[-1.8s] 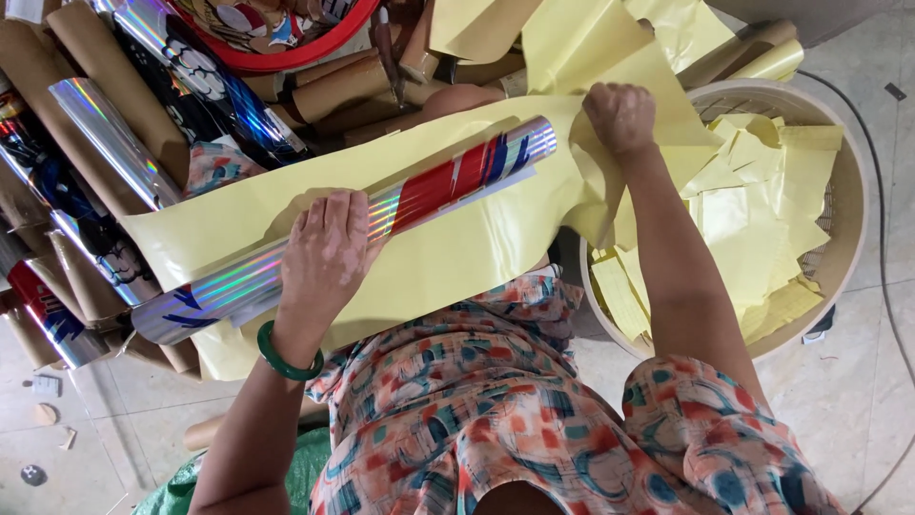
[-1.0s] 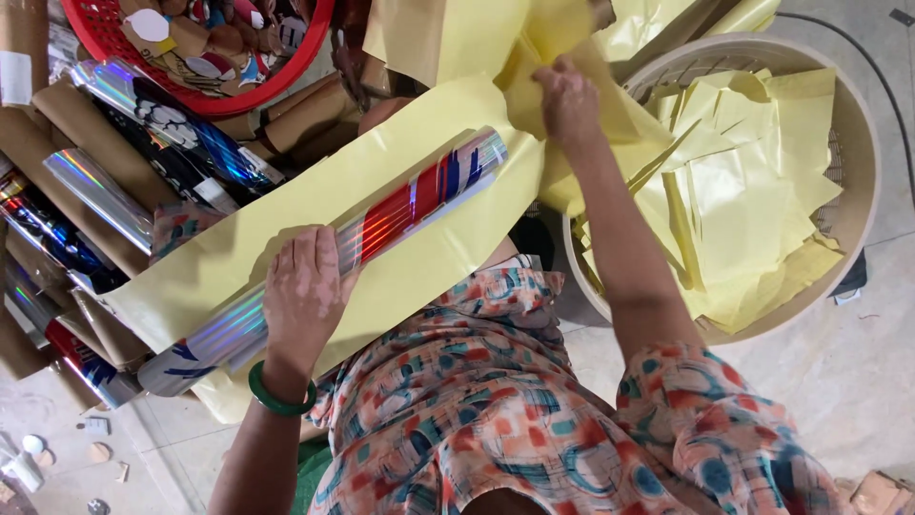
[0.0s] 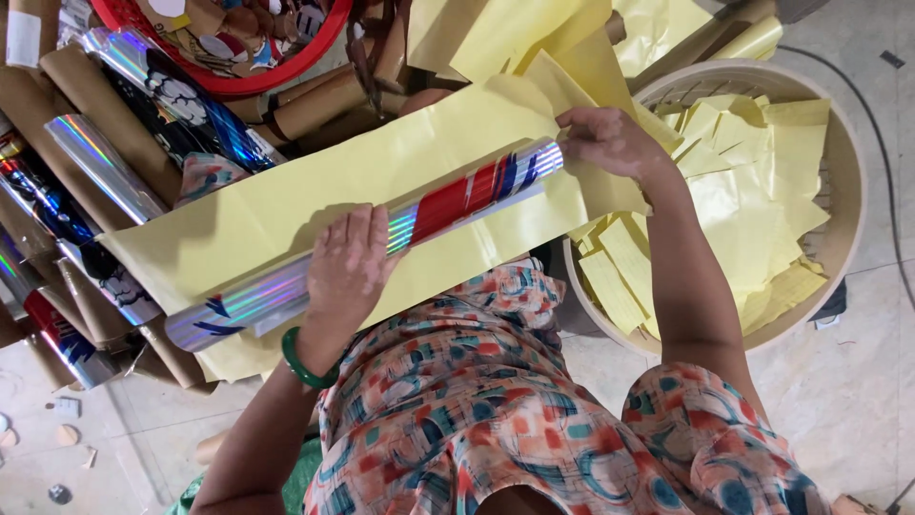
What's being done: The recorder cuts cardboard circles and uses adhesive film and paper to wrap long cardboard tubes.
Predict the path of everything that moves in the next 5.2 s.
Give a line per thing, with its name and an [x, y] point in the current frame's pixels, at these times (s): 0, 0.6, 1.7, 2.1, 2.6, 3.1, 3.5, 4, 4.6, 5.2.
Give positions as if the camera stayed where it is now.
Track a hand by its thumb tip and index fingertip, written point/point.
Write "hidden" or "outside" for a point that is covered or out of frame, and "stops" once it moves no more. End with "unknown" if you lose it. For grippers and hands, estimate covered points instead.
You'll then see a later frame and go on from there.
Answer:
holographic tube with red and blue print: [369, 245] [379, 227] [379, 247] [373, 252] [365, 251] [363, 260] [358, 259] [342, 232] [344, 236] [384, 211]
large yellow backing paper sheet: [400, 200] [410, 171] [412, 167] [381, 180] [347, 197] [332, 199] [349, 185] [327, 167] [317, 185] [322, 196]
left hand: [395, 250]/[374, 205] [390, 229]/[386, 191] [397, 259]/[404, 209] [401, 260]/[403, 208] [393, 268]/[387, 217] [386, 266]/[388, 228] [375, 269]/[382, 225] [362, 240]/[379, 199] [387, 257]/[376, 197] [377, 259]/[370, 197]
right hand: [564, 147]/[558, 128] [593, 140]/[589, 129] [599, 140]/[613, 106] [432, 269]/[431, 253] [420, 263]/[425, 256] [430, 260]/[420, 253] [360, 135]/[348, 101] [343, 81]/[347, 81] [389, 221]/[368, 176] [399, 285]/[391, 275]

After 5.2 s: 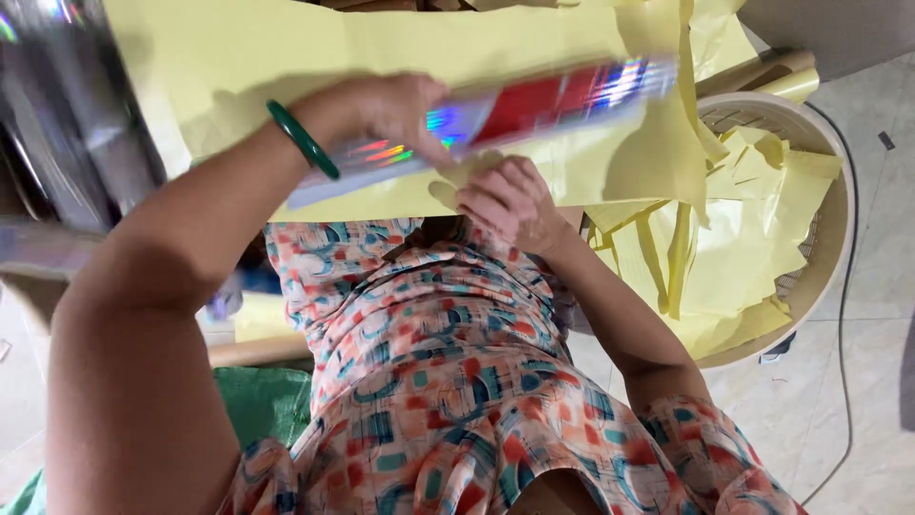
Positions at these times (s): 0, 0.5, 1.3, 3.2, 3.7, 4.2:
holographic tube with red and blue print: [465, 126] outside outside hidden outside hidden
large yellow backing paper sheet: [415, 86] [430, 106] [425, 113] [547, 149] [505, 73] [473, 105]
left hand: [449, 173]/[447, 110] outside outside unknown
right hand: [463, 207]/[463, 191] [512, 199]/[519, 187] [509, 191]/[526, 149] [568, 64]/[590, 41] outside outside

